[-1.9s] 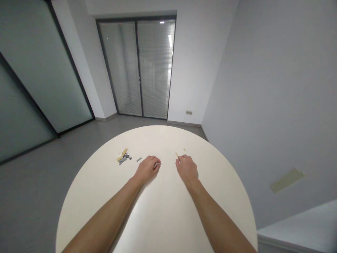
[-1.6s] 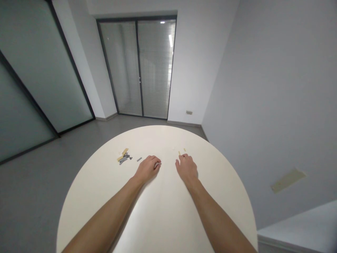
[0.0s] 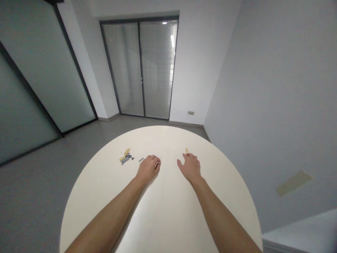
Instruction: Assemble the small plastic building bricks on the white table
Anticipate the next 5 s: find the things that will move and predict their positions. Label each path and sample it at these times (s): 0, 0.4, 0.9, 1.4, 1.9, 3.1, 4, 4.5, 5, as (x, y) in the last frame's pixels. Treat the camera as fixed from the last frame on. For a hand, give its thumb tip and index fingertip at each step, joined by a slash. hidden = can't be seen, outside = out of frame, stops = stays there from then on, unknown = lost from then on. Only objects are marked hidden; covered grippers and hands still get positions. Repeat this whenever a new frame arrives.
narrow gray brick: (141, 160) (149, 161) (159, 162) (163, 164) (165, 165) (165, 161) stops
left hand: (158, 163)/(160, 163) (144, 160)/(144, 156) (156, 163)/(160, 160) (160, 165)/(163, 161) (162, 166)/(164, 165) stops
right hand: (179, 160)/(183, 155) (179, 162)/(182, 155) (179, 162)/(182, 156) (168, 168)/(165, 163) (167, 166)/(166, 166) (168, 164)/(166, 162) stops

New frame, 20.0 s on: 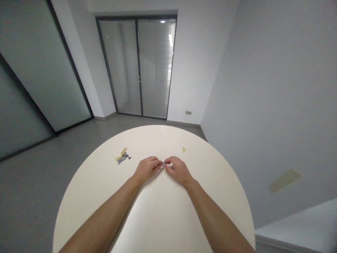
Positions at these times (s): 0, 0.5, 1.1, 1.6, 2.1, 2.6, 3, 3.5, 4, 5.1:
narrow gray brick: (164, 164) (163, 162) (164, 161) (164, 161) (164, 162) (168, 161) (166, 162) (167, 161) (168, 160) (166, 156)
right hand: (164, 165)/(164, 164) (165, 164)/(164, 163) (167, 162)/(165, 162) (167, 162)/(165, 162) (166, 163)/(165, 163) (170, 162)/(170, 161) (170, 163)/(168, 163) (171, 161)/(170, 163) (171, 161)/(171, 163) (169, 163)/(165, 157)

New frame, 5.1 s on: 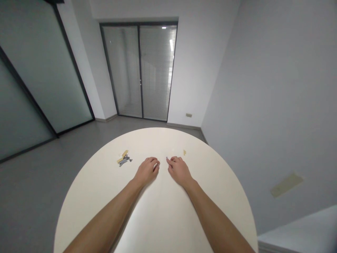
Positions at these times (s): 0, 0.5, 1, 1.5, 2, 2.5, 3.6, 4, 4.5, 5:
narrow gray brick: (167, 159) (166, 151) stops
left hand: (158, 166)/(160, 165) (158, 166)/(160, 164) (157, 166)/(160, 164) (146, 159)/(145, 153) (138, 160)/(132, 154) (139, 160)/(134, 155) (160, 169)/(165, 167) (159, 169)/(163, 165) (159, 167)/(162, 165) (160, 165)/(162, 163)
right hand: (170, 166)/(166, 159) (167, 157)/(165, 151) (166, 157)/(167, 149) (169, 167)/(168, 161) (169, 167)/(168, 161) (169, 167)/(168, 161) (166, 169)/(162, 165) (164, 168)/(164, 167) (165, 166)/(164, 165) (165, 165)/(164, 163)

